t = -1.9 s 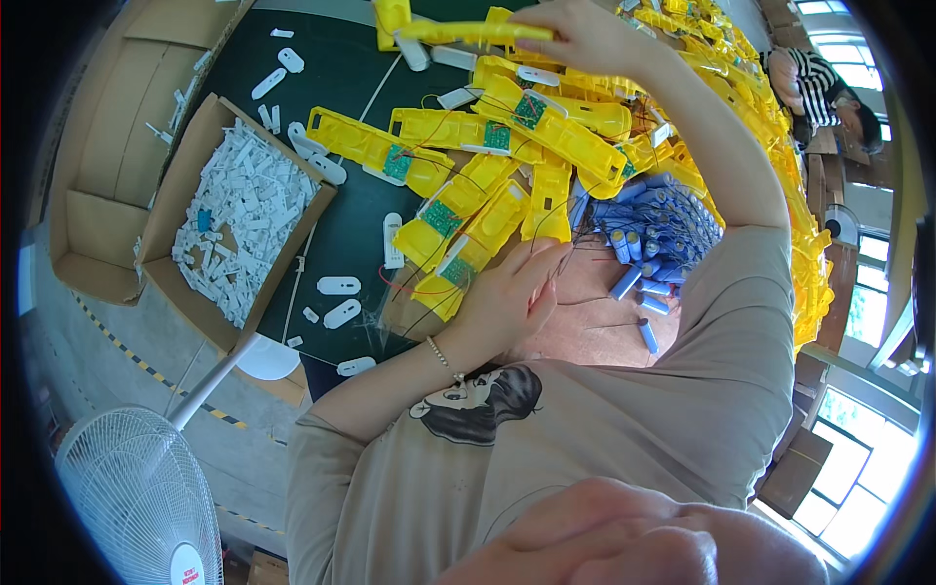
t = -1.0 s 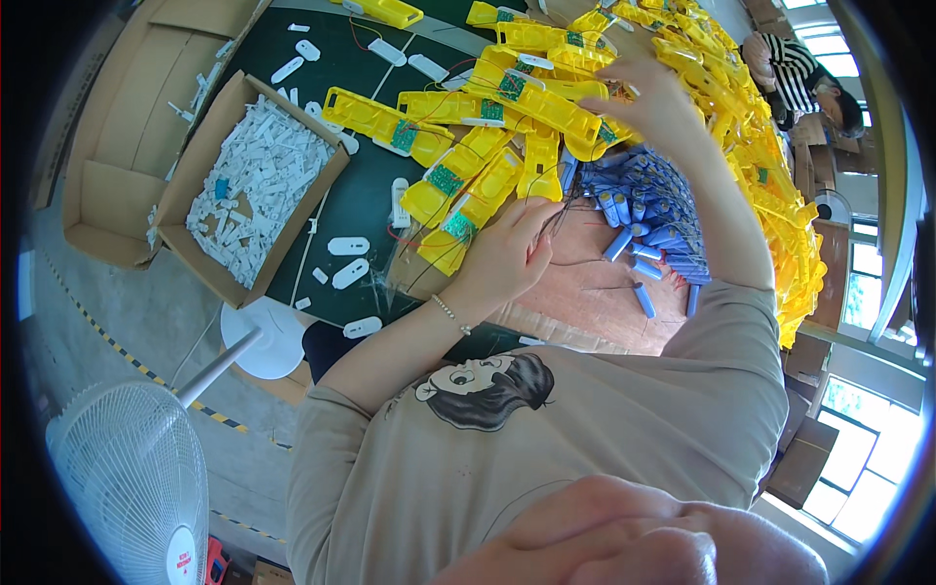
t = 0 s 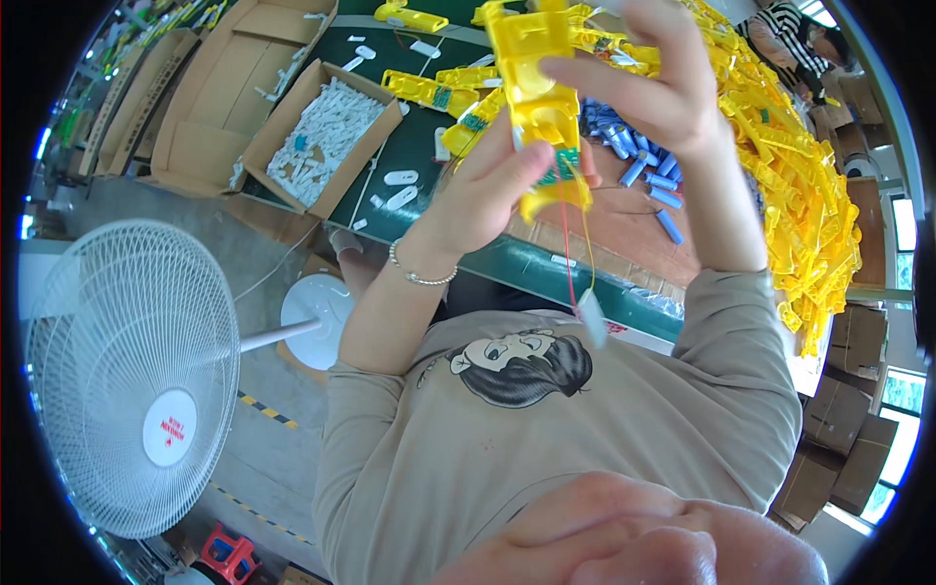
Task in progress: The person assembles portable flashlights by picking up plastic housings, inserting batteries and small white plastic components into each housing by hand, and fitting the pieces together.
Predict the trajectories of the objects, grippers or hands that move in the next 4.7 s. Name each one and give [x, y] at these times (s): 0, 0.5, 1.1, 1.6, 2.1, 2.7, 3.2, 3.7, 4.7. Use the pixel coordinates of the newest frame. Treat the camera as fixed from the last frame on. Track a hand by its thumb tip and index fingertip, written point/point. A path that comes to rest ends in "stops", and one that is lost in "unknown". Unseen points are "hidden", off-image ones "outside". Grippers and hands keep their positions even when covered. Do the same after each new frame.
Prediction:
yellow flashlight housing: [538, 105] [414, 139] [457, 205] [479, 222] [487, 295] [463, 211] [473, 218] [475, 225] [455, 230]
blue cylindrical battery: [665, 197] [665, 197] [665, 197] [665, 197] [665, 197] [665, 197] [665, 197] [663, 196] [456, 238]
left hand: [543, 142]/[577, 105] [417, 180]/[434, 134] [440, 234]/[466, 204] [481, 258]/[459, 211] [489, 262]/[482, 202] [472, 247]/[469, 215] [489, 246]/[482, 216] [488, 250]/[490, 220] [466, 259]/[452, 223]
right hand: [564, 51]/[564, 28] [509, 291]/[469, 216] [508, 208]/[504, 228] [481, 236]/[490, 183] [500, 261]/[471, 232] [487, 238]/[489, 232] [503, 273]/[504, 261] [663, 208]/[670, 198] [461, 235]/[464, 213]

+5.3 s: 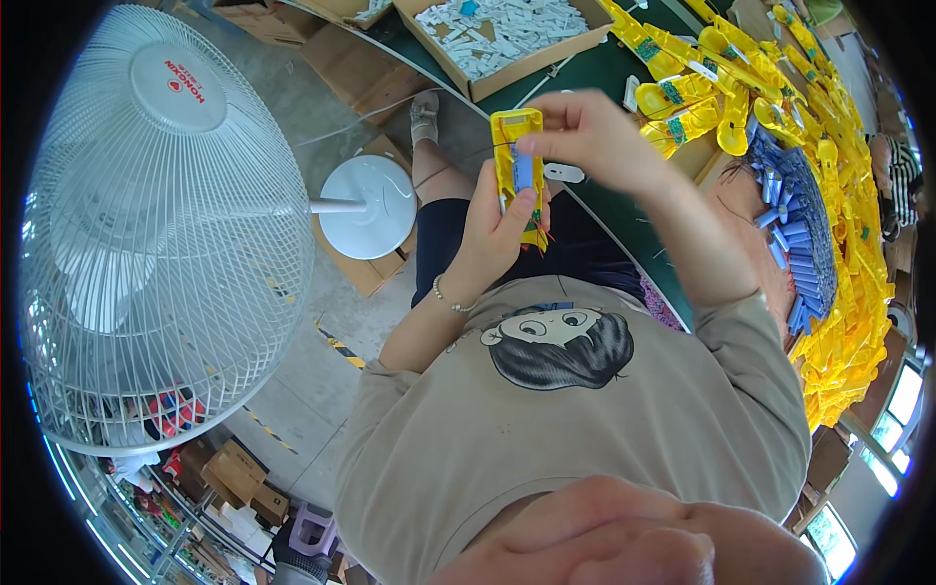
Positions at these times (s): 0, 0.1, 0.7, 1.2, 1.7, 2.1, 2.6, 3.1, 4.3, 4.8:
yellow flashlight housing: [521, 175] [501, 176] [446, 171] [534, 138] [593, 161] [613, 193] [684, 7] outside outside hidden
yellow flashlight housing: hidden hidden hidden hidden hidden hidden hidden hidden [698, 73] [688, 120]
blue cylindrical battery: [522, 170] [499, 166] [440, 169] [528, 124] [607, 154] [630, 178] [713, 13] outside outside hidden
small white plastic piece: hidden hidden hidden [588, 149] [637, 137] [619, 126] hidden hidden hidden hidden
left hand: [531, 191]/[531, 173] [516, 187]/[515, 174] [484, 186]/[463, 160] [569, 147]/[544, 115] [615, 183]/[593, 149] [618, 201]/[611, 180] [592, 172]/[574, 110] [618, 209]/[631, 195] [621, 122]/[623, 75] [664, 147]/[664, 102]
right hand: [527, 130]/[519, 115] [513, 31]/[512, 21] [474, 22]/[466, 17] [584, 170]/[585, 151] [645, 155]/[649, 158] [634, 141]/[637, 140] [755, 32]/[746, 37] outside/[723, 8] [746, 73]/[745, 61] [733, 137]/[740, 126]

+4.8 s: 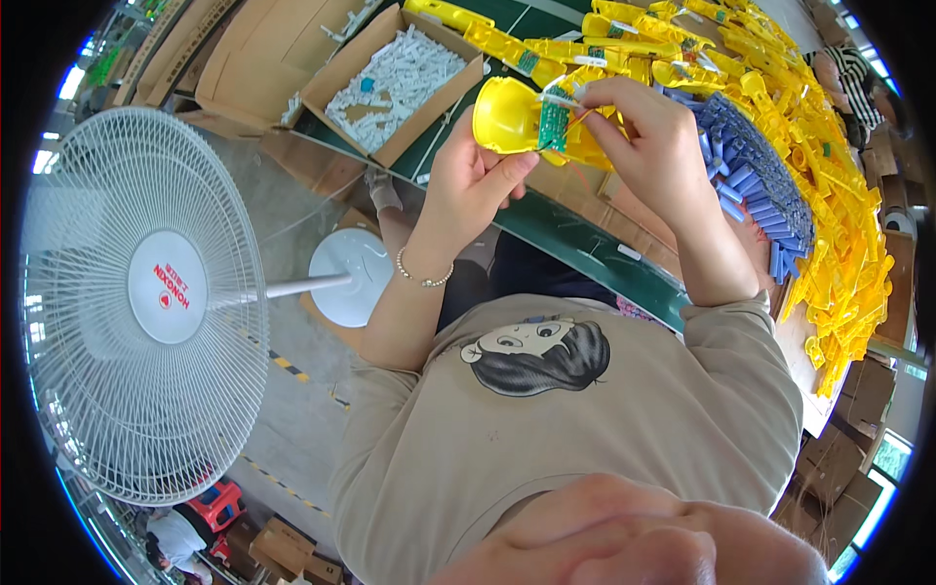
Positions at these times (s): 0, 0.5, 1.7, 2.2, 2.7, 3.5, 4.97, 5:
yellow flashlight housing: [544, 123] [517, 203] [522, 327] [514, 280] [472, 189] [469, 190] [523, 277] [519, 284]
left hand: [532, 157]/[524, 115] [521, 203]/[543, 171] [493, 345]/[535, 306] [491, 298]/[514, 275] [480, 225]/[486, 200] [480, 231]/[470, 184] [525, 259]/[521, 191] [524, 261]/[519, 179]
right hand: [593, 118]/[595, 104] [546, 170]/[536, 160] [485, 287]/[479, 321] [537, 221]/[518, 172] [562, 208]/[551, 156] [538, 209]/[520, 206] [551, 212]/[509, 200] [547, 218]/[505, 207]

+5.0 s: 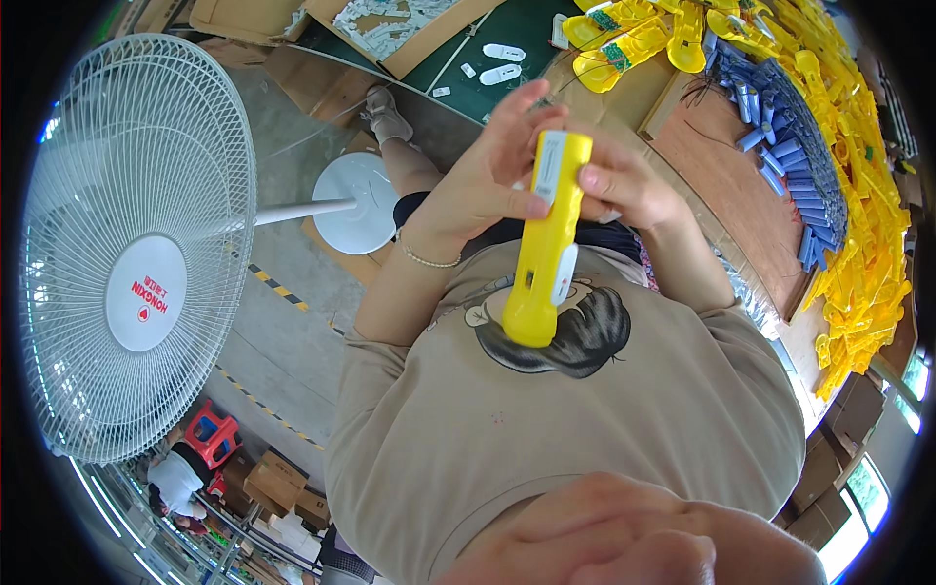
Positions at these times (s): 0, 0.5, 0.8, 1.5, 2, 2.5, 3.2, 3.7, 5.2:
yellow flashlight housing: [547, 237] [524, 119] [518, 119] [527, 132] [556, 136] [554, 137] [533, 134] [537, 132] [413, 161]
blue cylindrical battery: hidden hidden hidden [744, 131] [585, 132] [566, 143] [552, 139] [558, 132] [412, 151]
left hand: [556, 210]/[556, 111] [532, 162]/[520, 105] [531, 149]/[513, 102] [532, 148]/[538, 122] [559, 168]/[557, 126] [558, 176]/[548, 123] [541, 174]/[536, 117] [546, 170]/[532, 116] [429, 172]/[424, 152]
right hand: [589, 164]/[535, 141] [552, 147]/[557, 139] [531, 175]/[540, 173] [748, 144]/[741, 123] [600, 135]/[606, 101] [575, 137]/[579, 110] [555, 152]/[569, 106] [560, 137]/[576, 103] outside

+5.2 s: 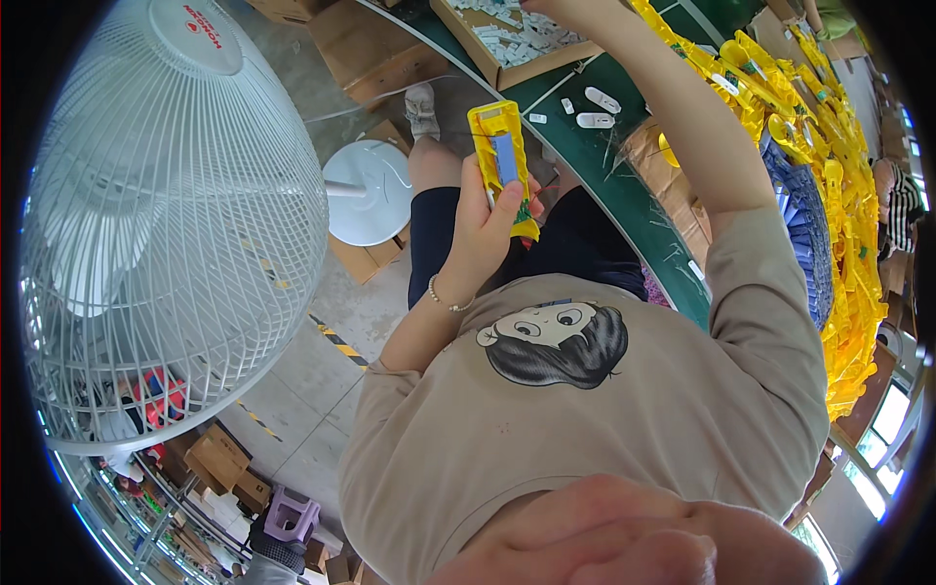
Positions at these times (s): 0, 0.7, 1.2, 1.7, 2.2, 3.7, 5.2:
yellow flashlight housing: [503, 170] [483, 173] [479, 173] [456, 129] [553, 99] outside hidden
yellow flashlight housing: hidden hidden hidden hidden [666, 44] [666, 44] [548, 56]
blue cylindrical battery: [505, 159] [482, 163] [477, 161] [458, 136] [551, 99] outside hidden
small white plastic piece: hidden hidden hidden [554, 62] [615, 135] hidden hidden
left hand: [519, 185]/[514, 164] [497, 187]/[491, 166] [493, 185]/[486, 164] [512, 151]/[474, 106] [610, 127]/[571, 79] [528, 155]/[524, 124] [580, 99]/[605, 75]
right hand: [531, 4]/[531, 1] outside [500, 29]/[500, 23] [579, 66]/[574, 57] [621, 160]/[619, 151] outside/[702, 5] [608, 234]/[583, 201]

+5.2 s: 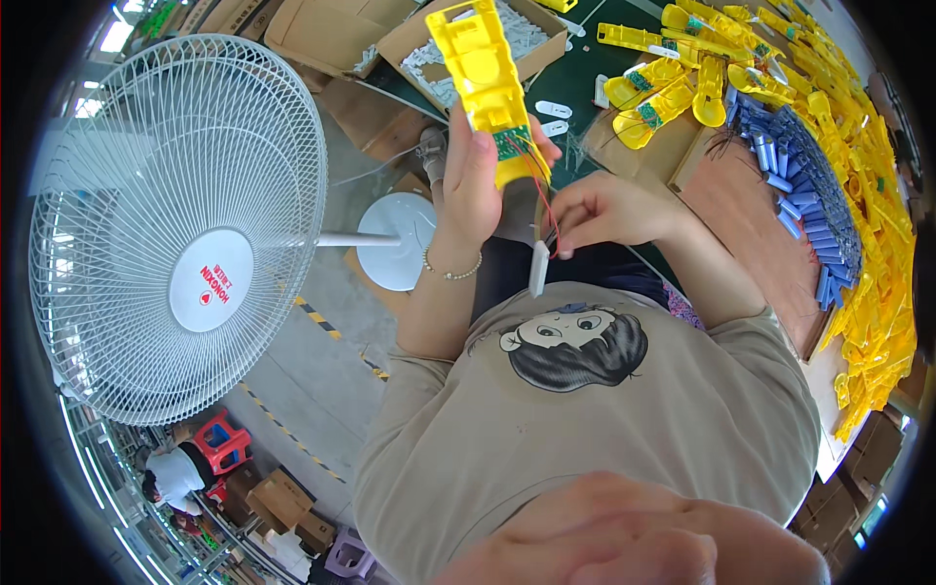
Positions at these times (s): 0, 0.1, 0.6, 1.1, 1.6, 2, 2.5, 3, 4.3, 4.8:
yellow flashlight housing: [490, 91] [464, 90] [499, 102] [503, 91] [554, 136] [590, 154] [581, 229] [587, 263] [545, 171] [562, 182]
blue cylindrical battery: hidden hidden hidden hidden hidden hidden hidden hidden [768, 159] [736, 177]
left hand: [477, 131]/[510, 98] [466, 129]/[478, 91] [465, 121]/[520, 99] [515, 140]/[487, 100] [542, 162]/[551, 130] [584, 193]/[580, 155] [566, 196]/[561, 187] [590, 242]/[590, 163] [571, 195]/[569, 163] [584, 205]/[583, 182]
right hand: [568, 238]/[544, 213] [585, 238]/[563, 216] [543, 237]/[527, 220] [627, 151]/[610, 149] [610, 148]/[600, 166] [610, 133]/[614, 106] [614, 165]/[588, 151] [602, 197]/[566, 186] [764, 181]/[767, 168] [741, 183]/[741, 160]

